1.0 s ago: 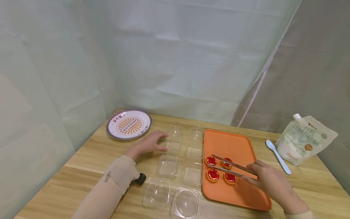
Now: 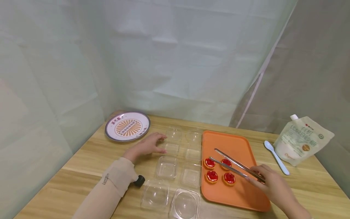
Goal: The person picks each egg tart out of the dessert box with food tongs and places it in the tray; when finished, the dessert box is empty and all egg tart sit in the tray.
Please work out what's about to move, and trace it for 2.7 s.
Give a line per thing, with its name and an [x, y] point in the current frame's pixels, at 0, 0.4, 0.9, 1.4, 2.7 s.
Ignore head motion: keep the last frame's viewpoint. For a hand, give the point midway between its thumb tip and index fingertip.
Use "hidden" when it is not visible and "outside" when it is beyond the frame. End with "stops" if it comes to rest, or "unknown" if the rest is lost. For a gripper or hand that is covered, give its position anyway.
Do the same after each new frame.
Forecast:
metal food tongs: [238, 167] [247, 162] [258, 161] [266, 164] [278, 173]
right hand: [241, 176] [250, 172] [261, 172] [270, 174] [283, 184]

